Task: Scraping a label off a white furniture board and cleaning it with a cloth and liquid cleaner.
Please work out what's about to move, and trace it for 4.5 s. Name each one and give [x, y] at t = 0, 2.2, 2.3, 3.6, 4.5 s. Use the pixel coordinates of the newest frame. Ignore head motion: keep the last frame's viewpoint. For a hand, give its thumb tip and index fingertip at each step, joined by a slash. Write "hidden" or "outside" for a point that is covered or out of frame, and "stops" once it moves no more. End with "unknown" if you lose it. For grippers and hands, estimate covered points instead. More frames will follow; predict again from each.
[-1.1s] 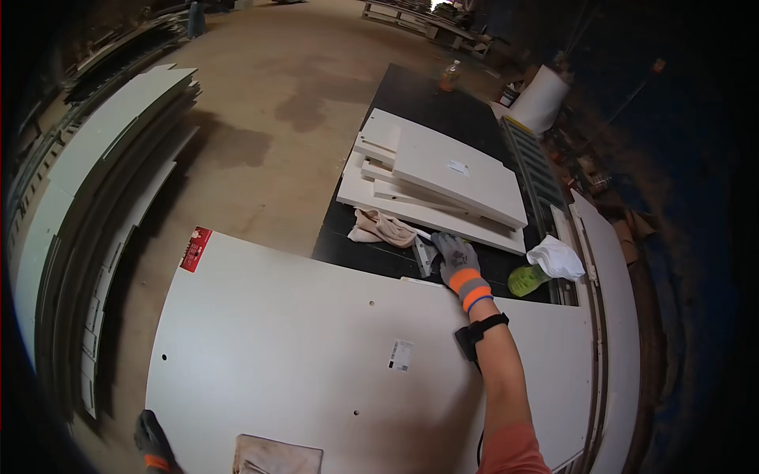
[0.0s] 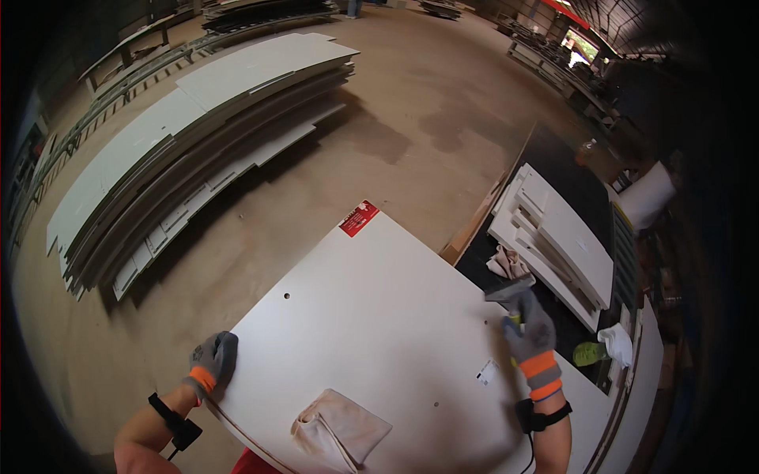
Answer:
metal scraper with yellow handle: [515, 315] [374, 287] stops
left hand: [224, 341]/[224, 337] [359, 255]/[362, 251] [359, 256]/[361, 252] [361, 260]/[358, 259] [357, 260]/[358, 259]
right hand: [505, 321]/[523, 293] [368, 288]/[379, 266] [368, 288]/[378, 266] [370, 286]/[377, 263] [367, 282]/[376, 263]

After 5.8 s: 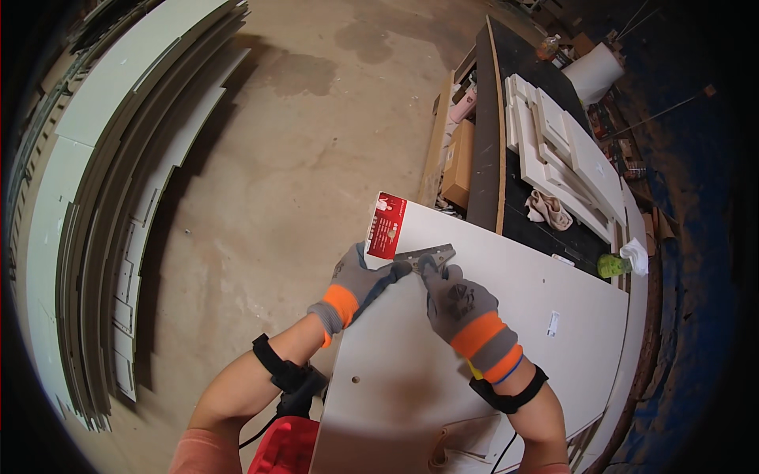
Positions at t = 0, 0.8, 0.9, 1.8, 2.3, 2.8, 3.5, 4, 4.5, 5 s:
metal scraper with yellow handle: [444, 293] [454, 298] [455, 301] [451, 295] [445, 294] [447, 291] [476, 293] [476, 291] [542, 276] [545, 221]
left hand: [403, 264]/[387, 255] [385, 266]/[383, 253] [383, 265]/[383, 255] [374, 259]/[373, 230] [404, 266]/[378, 238] [399, 265]/[377, 241] [382, 264]/[376, 261] [378, 263]/[373, 257] [383, 259]/[374, 252] [393, 290]/[377, 270]
right hand: [437, 298]/[431, 262] [440, 295]/[434, 262] [441, 298]/[434, 266] [434, 278]/[435, 264] [436, 285]/[430, 268] [437, 283]/[426, 260] [460, 290]/[469, 256] [458, 289]/[469, 255] [544, 258]/[547, 243] [536, 231]/[540, 217]

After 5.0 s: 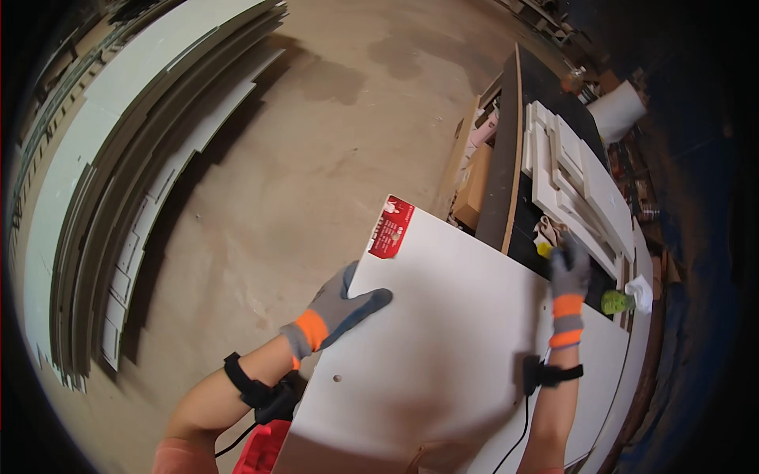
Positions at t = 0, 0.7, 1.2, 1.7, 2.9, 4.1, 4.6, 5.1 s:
metal scraper with yellow handle: [551, 246] [563, 261] stops
left hand: [388, 293]/[376, 274] [392, 291]/[385, 281] [393, 292]/[384, 281] [392, 293]/[385, 284] [395, 293]/[387, 287] [394, 258]/[367, 249] [380, 244]/[362, 246] [392, 229]/[368, 230]
right hand: [542, 256]/[547, 243] [399, 260]/[393, 251] [403, 251]/[392, 243] [411, 275]/[399, 227] [394, 259]/[410, 255] [462, 258]/[485, 239] [471, 239]/[484, 235] [472, 239]/[483, 232]

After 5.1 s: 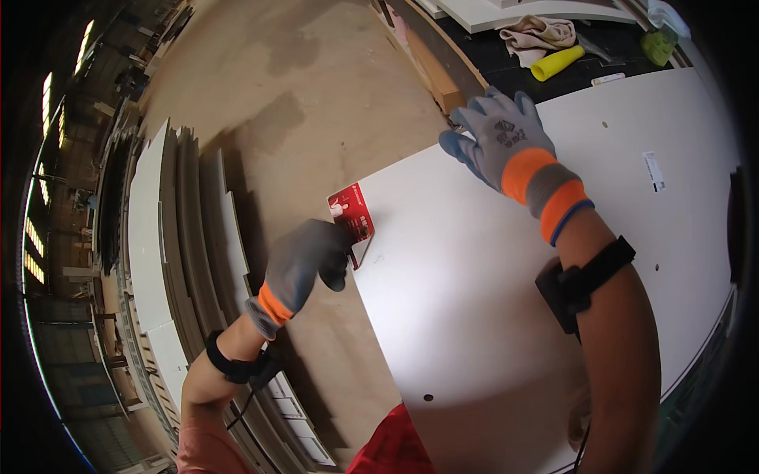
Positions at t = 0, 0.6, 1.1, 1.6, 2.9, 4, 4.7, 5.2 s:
red label with white backing: [353, 222] [355, 211] [356, 210] [351, 210] [352, 201] [342, 222] [339, 216] [329, 211]
left hand: [347, 235]/[343, 247] [368, 240]/[357, 264] [348, 213]/[358, 251] [353, 260]/[353, 245] [369, 236]/[351, 243] [342, 233]/[342, 227] [332, 234]/[340, 223] [333, 216]/[351, 198]
right hand: [458, 135]/[466, 113] [453, 133]/[469, 114] [461, 130]/[472, 111] [468, 136]/[470, 116] [456, 134]/[466, 115] [455, 137]/[471, 116] [469, 140]/[470, 116] [455, 134]/[481, 125]

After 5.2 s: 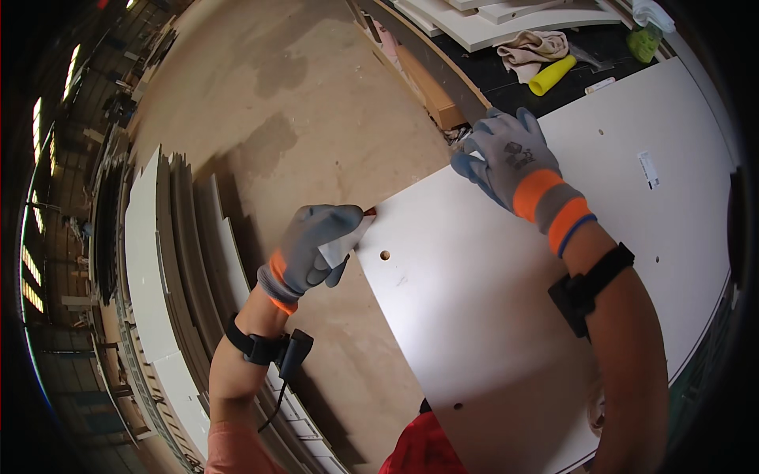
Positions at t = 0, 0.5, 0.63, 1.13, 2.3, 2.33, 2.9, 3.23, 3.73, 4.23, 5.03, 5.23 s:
metal scraper with yellow handle: [567, 64] [567, 64] [567, 64] [567, 64] [567, 64] [567, 64] [567, 64] [567, 64] [575, 81] [585, 79] [648, 161] [559, 178]
red label with white backing: [345, 239] [340, 244] [341, 246] [341, 247] [297, 366] [301, 367] [348, 382] [358, 375] [336, 321] [308, 295] [344, 285] [342, 292]
left hand: [350, 244]/[366, 224] [326, 230]/[333, 244] [345, 244]/[341, 240] [357, 261]/[328, 235] [267, 364]/[305, 363] [273, 363]/[313, 361] [339, 373]/[349, 350] [346, 361]/[355, 344] [325, 301]/[344, 303] [298, 267]/[320, 276] [342, 264]/[352, 262] [343, 279]/[351, 273]
right hand: [460, 153]/[482, 141] [459, 151]/[479, 140] [459, 152]/[480, 141] [466, 154]/[480, 143] [457, 152]/[466, 121] [441, 161]/[449, 126] [658, 289]/[668, 250] [639, 215]/[643, 189] [556, 77]/[566, 69] [576, 76]/[591, 77] [636, 155]/[636, 118] [549, 205]/[564, 146]

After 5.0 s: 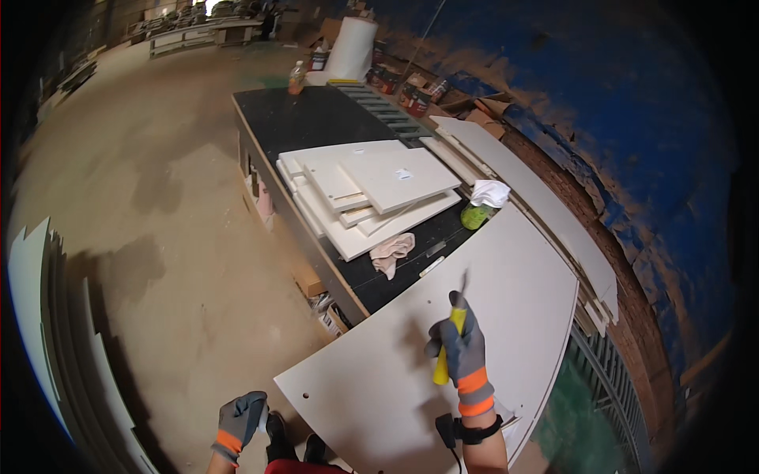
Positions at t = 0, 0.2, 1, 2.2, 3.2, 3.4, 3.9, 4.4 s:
metal scraper with yellow handle: [454, 326] [405, 344] [332, 400] [336, 393] [373, 425] [383, 440] [370, 431] [351, 416]
left hand: [259, 403]/[264, 401] [262, 414]/[266, 409] [309, 395]/[302, 383] [308, 388]/[300, 384] [306, 415]/[309, 409] [339, 448]/[337, 437] [350, 441]/[338, 448] [350, 443]/[335, 452]
right hand: [446, 327]/[450, 303] [401, 357]/[407, 326] [340, 410]/[324, 384] [341, 408]/[329, 389] [376, 441]/[367, 429] [385, 453]/[372, 437] [371, 447]/[366, 439] [353, 434]/[350, 425]

